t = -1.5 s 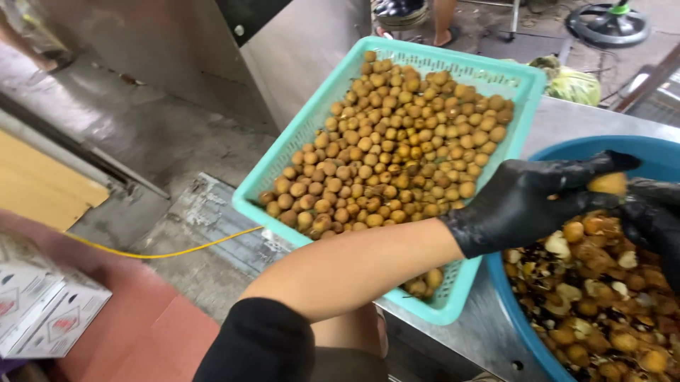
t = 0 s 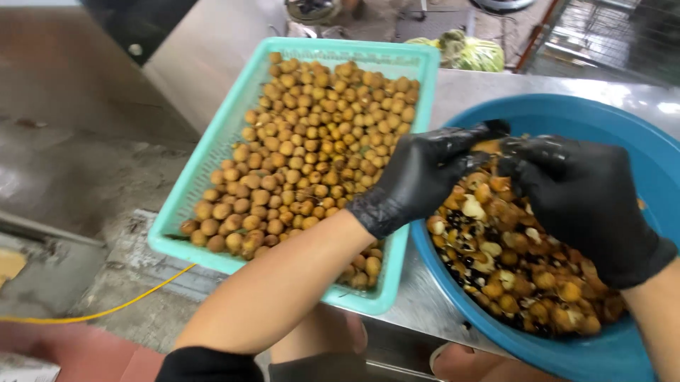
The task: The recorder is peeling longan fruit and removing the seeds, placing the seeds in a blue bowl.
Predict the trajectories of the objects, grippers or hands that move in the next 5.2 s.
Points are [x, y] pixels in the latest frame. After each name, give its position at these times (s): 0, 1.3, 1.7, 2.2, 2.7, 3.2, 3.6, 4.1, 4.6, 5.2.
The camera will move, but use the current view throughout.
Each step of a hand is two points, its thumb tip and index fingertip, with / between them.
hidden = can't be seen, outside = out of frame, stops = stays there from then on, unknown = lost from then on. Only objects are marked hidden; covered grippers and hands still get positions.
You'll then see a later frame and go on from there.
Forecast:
longan fruit: [487, 149] [483, 167] [480, 167] [481, 160] [480, 157] [486, 166] [486, 164] [484, 161] [490, 168] [486, 167]
left hand: [487, 161]/[501, 127] [480, 174]/[493, 154] [473, 163]/[487, 155] [472, 160]/[483, 149] [471, 154]/[484, 145] [477, 166]/[490, 157] [475, 162]/[488, 154] [479, 164]/[489, 153] [482, 170]/[493, 157] [485, 173]/[494, 149]
right hand: [519, 165]/[516, 148] [507, 179]/[496, 185] [504, 179]/[494, 186] [501, 171]/[496, 179] [501, 177]/[492, 179] [505, 177]/[497, 185] [509, 185]/[499, 180] [499, 175]/[493, 182] [501, 184]/[497, 189] [528, 186]/[514, 183]

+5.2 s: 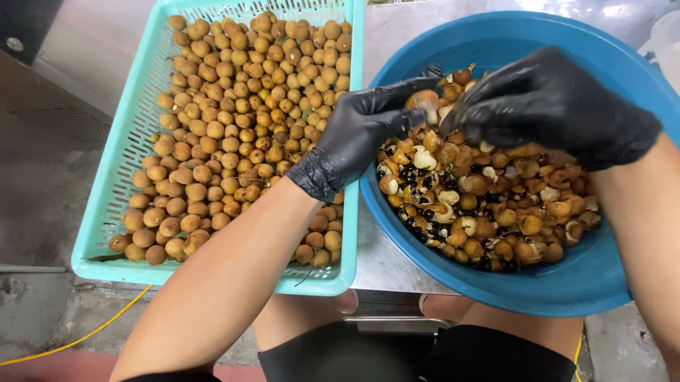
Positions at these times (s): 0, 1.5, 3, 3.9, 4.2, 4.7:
longan fruit: [424, 106] [440, 101] [411, 104] [407, 102] [396, 90] hidden
small metal pitting tool: hidden hidden [462, 77] [516, 47] hidden hidden
left hand: [423, 113]/[430, 83] [418, 113]/[434, 75] [404, 102]/[411, 57] [409, 105]/[419, 80] [393, 82]/[401, 62] [310, 17]/outside
right hand: [472, 118]/[458, 118] [501, 94]/[504, 104] [434, 93]/[427, 84] [466, 64]/[464, 53] [432, 110]/[429, 56] [547, 9]/outside

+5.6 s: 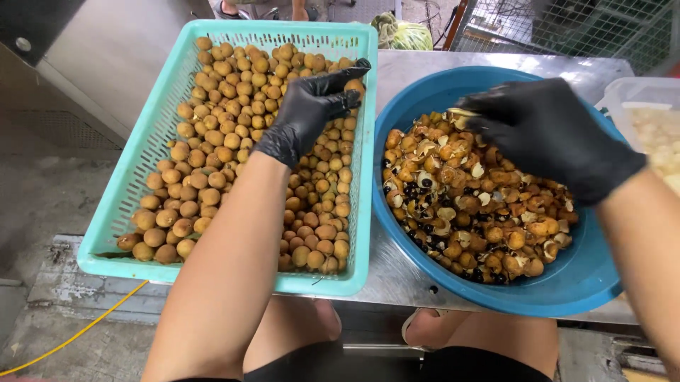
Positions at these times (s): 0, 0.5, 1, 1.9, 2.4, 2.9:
longan fruit: [355, 90] [388, 98] [408, 101] [406, 97] [410, 96] [417, 102]
small metal pitting tool: [463, 112] [405, 101] [423, 104] [423, 104] [431, 95] hidden
left hand: [359, 94]/[362, 65] [389, 101]/[397, 76] [412, 114]/[422, 75] [402, 105]/[406, 87] [405, 108]/[408, 80] [411, 114]/[410, 85]
right hand: [482, 130]/[465, 102] [420, 114]/[411, 97] [434, 113]/[424, 97] [436, 119]/[427, 95] [445, 110]/[442, 88] [444, 119]/[442, 103]

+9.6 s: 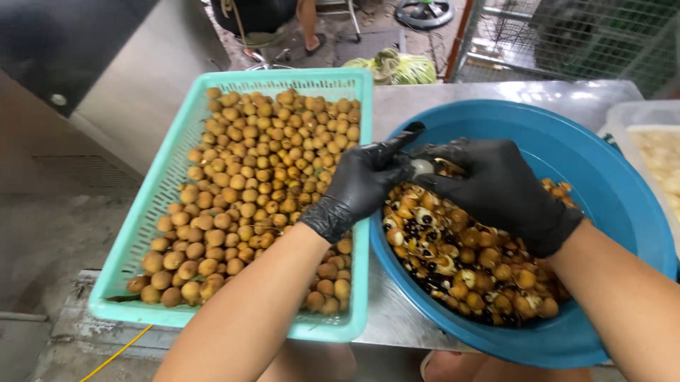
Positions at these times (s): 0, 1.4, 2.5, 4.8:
left hand: [413, 169]/[419, 131] [416, 174]/[421, 144] [414, 172]/[420, 144] [338, 174]/[334, 171]

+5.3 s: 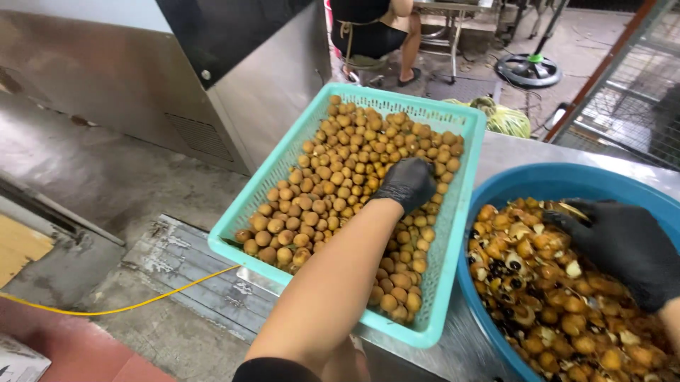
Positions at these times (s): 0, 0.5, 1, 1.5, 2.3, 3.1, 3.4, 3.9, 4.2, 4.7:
longan fruit: hidden [467, 168] [514, 215] [511, 209] [518, 203] stops
small metal pitting tool: [574, 211] [532, 219] [526, 221] [524, 215] [532, 211] stops
left hand: [428, 178]/[424, 180] [470, 172]/[476, 152] [516, 222]/[519, 204] [515, 219]/[532, 183] [525, 215]/[536, 186] [525, 215]/[532, 190] [524, 214]/[535, 190] [525, 216]/[539, 188] [526, 214]/[536, 183] [526, 216]/[535, 190]
right hand: [554, 221]/[566, 212] [544, 233]/[540, 217] [539, 238]/[540, 224] [543, 235]/[540, 214] [550, 233]/[552, 212] [542, 233]/[539, 206] stops

